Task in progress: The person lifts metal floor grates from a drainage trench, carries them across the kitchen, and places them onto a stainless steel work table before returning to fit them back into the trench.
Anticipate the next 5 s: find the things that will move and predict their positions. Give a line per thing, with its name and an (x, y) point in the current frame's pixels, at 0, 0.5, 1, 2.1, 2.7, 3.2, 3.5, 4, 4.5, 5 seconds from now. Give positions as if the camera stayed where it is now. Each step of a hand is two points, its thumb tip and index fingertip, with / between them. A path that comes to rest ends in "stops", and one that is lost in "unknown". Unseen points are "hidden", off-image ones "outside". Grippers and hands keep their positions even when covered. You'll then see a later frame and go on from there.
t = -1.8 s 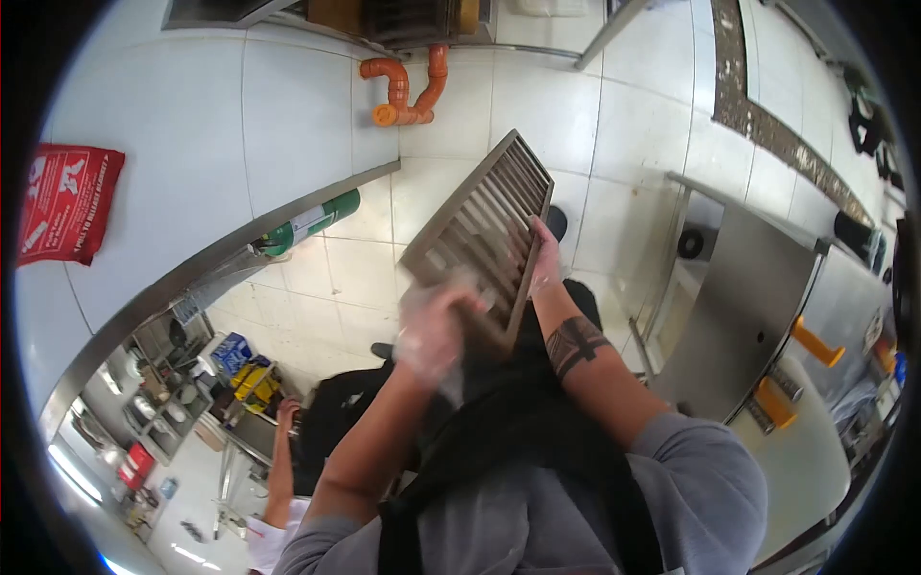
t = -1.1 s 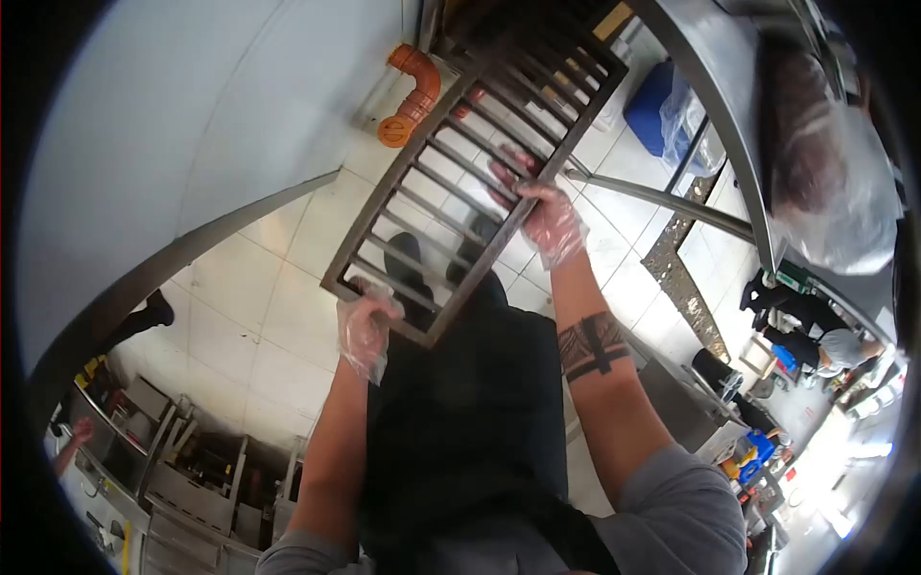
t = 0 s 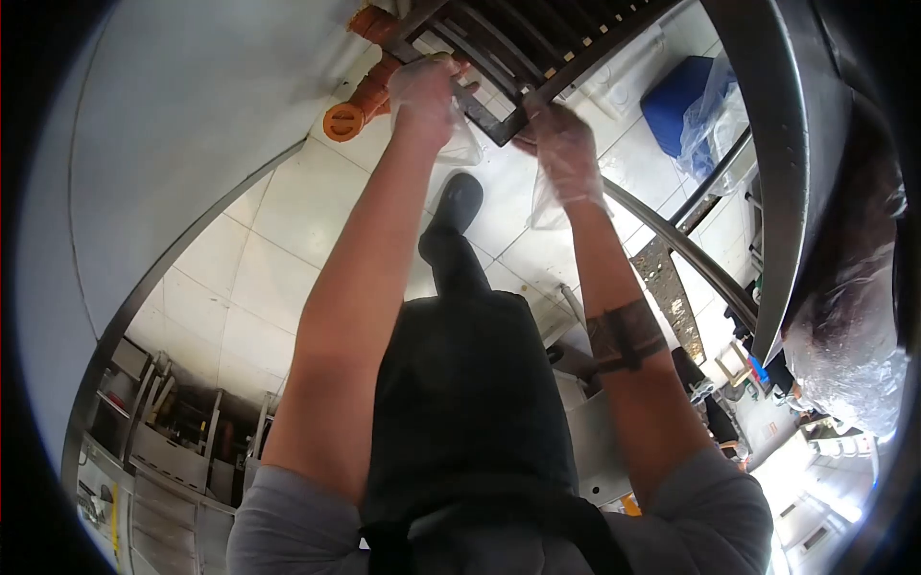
slatted metal floor grate: (525, 36) (539, 39) (539, 30) (550, 28) (552, 42) (538, 33) (547, 38) (547, 38) hidden hidden
left hand: (455, 64)/(457, 60) (471, 62)/(465, 47) (467, 47)/(461, 35) (503, 37)/(514, 23) (497, 47)/(492, 47) (495, 77)/(513, 42) (313, 271)/(326, 223) (286, 382)/(291, 334) (418, 521)/(444, 510) (410, 530)/(423, 520)
right hand: (532, 97)/(525, 111) (528, 81)/(529, 84) (562, 60)/(563, 71) (544, 49)/(553, 54) (543, 62)/(542, 87) (532, 207)/(541, 205) (510, 375)/(504, 376) (357, 503)/(343, 504) (291, 501)/(281, 493) (319, 513)/(314, 507)

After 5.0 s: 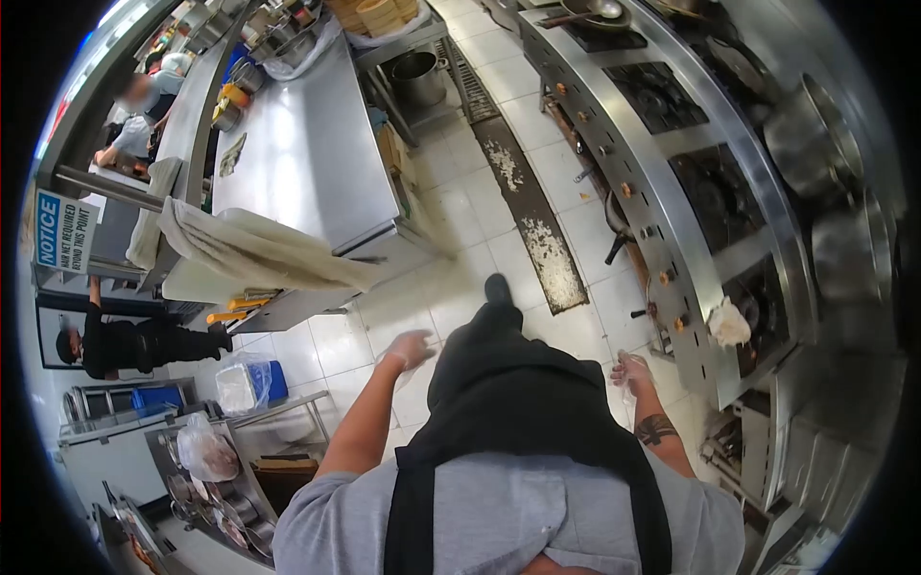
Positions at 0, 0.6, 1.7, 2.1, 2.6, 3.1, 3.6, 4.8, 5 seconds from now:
left hand: (434, 353)/(430, 332) (435, 152)/(436, 147) (413, 91)/(403, 97) (391, 94)/(388, 96) (389, 96)/(386, 102) (402, 81)/(398, 88) (410, 74)/(403, 83) (449, 12)/(448, 21) (439, 9)/(438, 17)
right hand: (621, 351)/(618, 359) (591, 133)/(592, 140) (453, 41)/(459, 36) (445, 36)/(442, 31) (451, 47)/(458, 43) (482, 40)/(483, 44) outside outside outside

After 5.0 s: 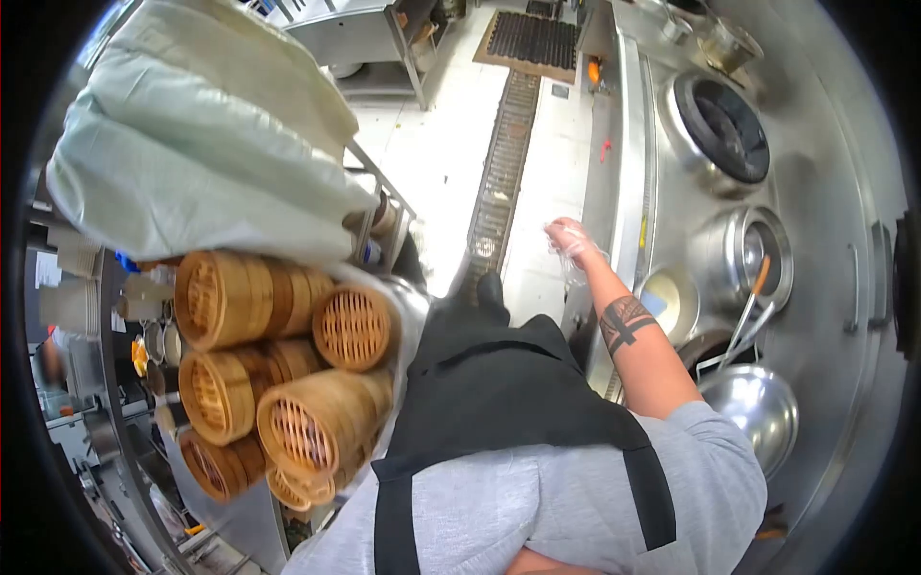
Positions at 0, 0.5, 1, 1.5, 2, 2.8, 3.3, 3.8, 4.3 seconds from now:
left hand: (418, 444)/(414, 440) (438, 371)/(434, 371) (505, 339)/(499, 345) (538, 305)/(533, 312) (518, 226)/(514, 237) (536, 135)/(535, 154) (595, 217)/(589, 237) (582, 243)/(571, 260) (593, 236)/(584, 254)
right hand: (544, 229)/(549, 229) (574, 151)/(577, 156) (575, 109)/(578, 111) (550, 101)/(553, 102) (391, 58)/(391, 62) (416, 89)/(417, 91) (502, 187)/(491, 186) (456, 313)/(452, 314) (449, 302)/(448, 303)

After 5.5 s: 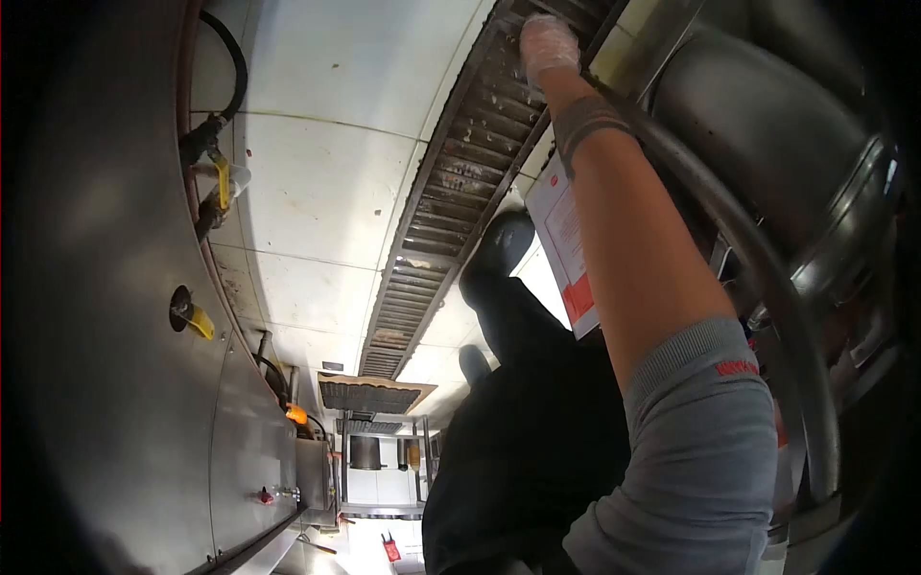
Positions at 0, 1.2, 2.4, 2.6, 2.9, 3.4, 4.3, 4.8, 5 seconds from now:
slatted metal floor grate: (583, 14) hidden outside outside outside outside outside outside outside
slatted metal floor grate: (482, 144) (524, 241) (468, 533) (482, 466) (464, 456) (538, 443) (549, 454) (506, 455) (517, 445)
left hand: (230, 571)/(226, 564) outside outside outside/(504, 565) (480, 558)/(470, 532) (496, 562)/(465, 542) outside/(429, 543) outside/(487, 564) outside/(475, 560)
right hand: (538, 37)/(539, 33) (765, 163)/(744, 126) outside (465, 550)/(490, 534) (479, 539)/(489, 518) (521, 534)/(524, 515) (573, 523)/(557, 504) (538, 552)/(522, 526) (531, 549)/(524, 518)

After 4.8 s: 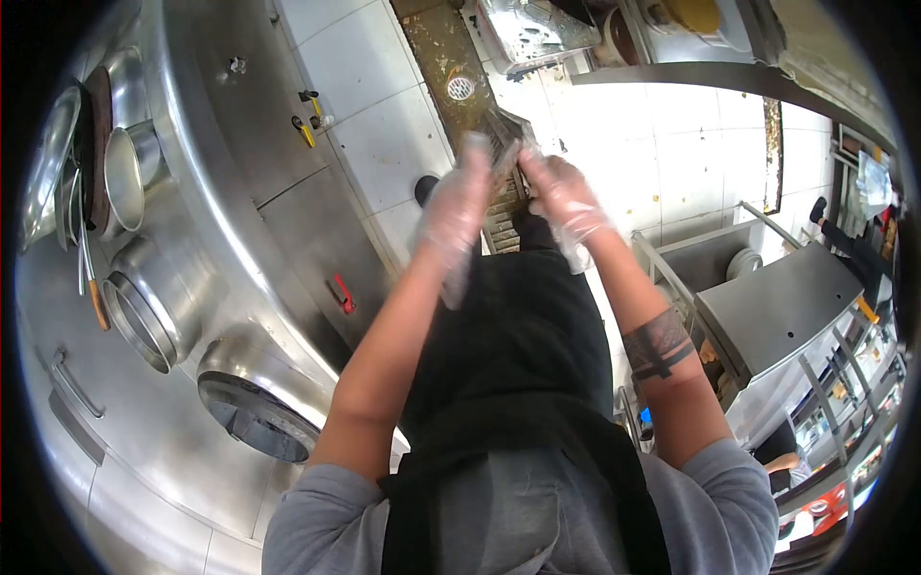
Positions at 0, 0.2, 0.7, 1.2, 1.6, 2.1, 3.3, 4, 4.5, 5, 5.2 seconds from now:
slatted metal floor grate: (482, 155) (459, 151) (520, 146) (528, 141) (521, 141) (561, 187) (681, 325) (655, 330) (637, 331) (672, 329) (682, 303)
slatted metal floor grate: (518, 147) (538, 148) (551, 142) (550, 146) (545, 145) (568, 212) hidden (647, 334) (627, 333) (665, 335) (677, 310)
left hand: (472, 135)/(490, 190) (496, 144)/(477, 192) (511, 134)/(524, 179) (522, 150)/(545, 180) (532, 157)/(540, 184) (358, 290)/(365, 290) (679, 333)/(691, 345) (656, 327)/(655, 321) (650, 323)/(649, 313) (656, 325)/(657, 318) (677, 317)/(678, 315)
right hand: (534, 142)/(545, 169) (543, 159)/(564, 183) (546, 143)/(556, 171) (542, 179)/(552, 182) (529, 174)/(531, 181) (616, 216)/(617, 222) (668, 311)/(657, 306) (597, 370)/(577, 366) (545, 366)/(532, 361) (653, 340)/(655, 334) (647, 319)/(647, 315)

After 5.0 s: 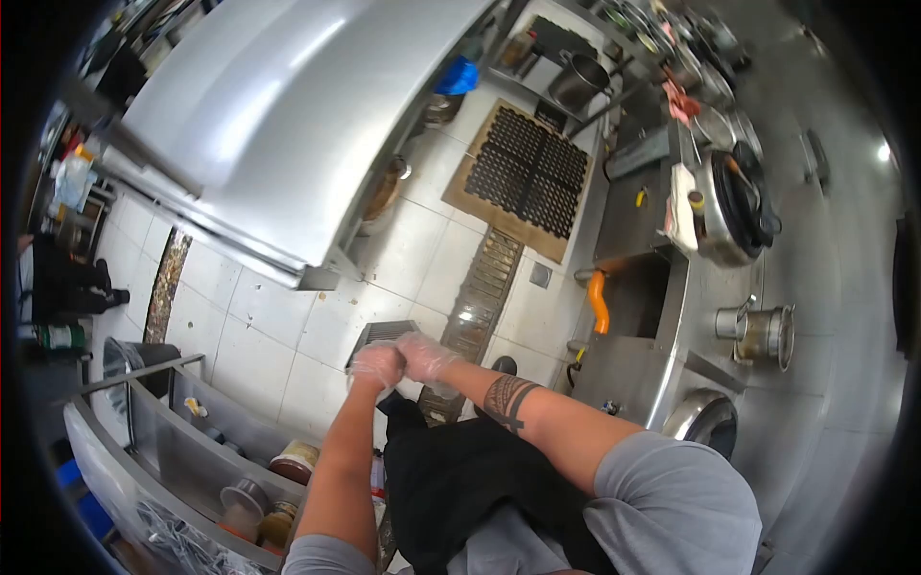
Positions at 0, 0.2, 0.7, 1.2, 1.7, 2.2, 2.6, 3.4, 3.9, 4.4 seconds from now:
slatted metal floor grate: (380, 338) (358, 347) (341, 354) (218, 355) (104, 309) (91, 269) (66, 271) (52, 388) hidden hidden
slatted metal floor grate: (391, 335) (366, 345) (342, 345) (213, 339) (101, 296) (88, 264) (64, 268) (50, 387) hidden hidden
left hand: (397, 363)/(392, 359) (372, 363)/(369, 351) (300, 454)/(298, 455) (227, 431)/(229, 432) (114, 353)/(121, 353) (165, 396)/(187, 411) (127, 362)/(145, 374) (92, 325)/(100, 327) (77, 390)/(85, 389) (83, 448)/(90, 448)
right hand: (409, 366)/(402, 352) (403, 362)/(399, 350) (367, 371)/(375, 360) (219, 345)/(226, 344) (109, 297)/(118, 285) (86, 257)/(91, 254) (63, 265)/(66, 258) unknown

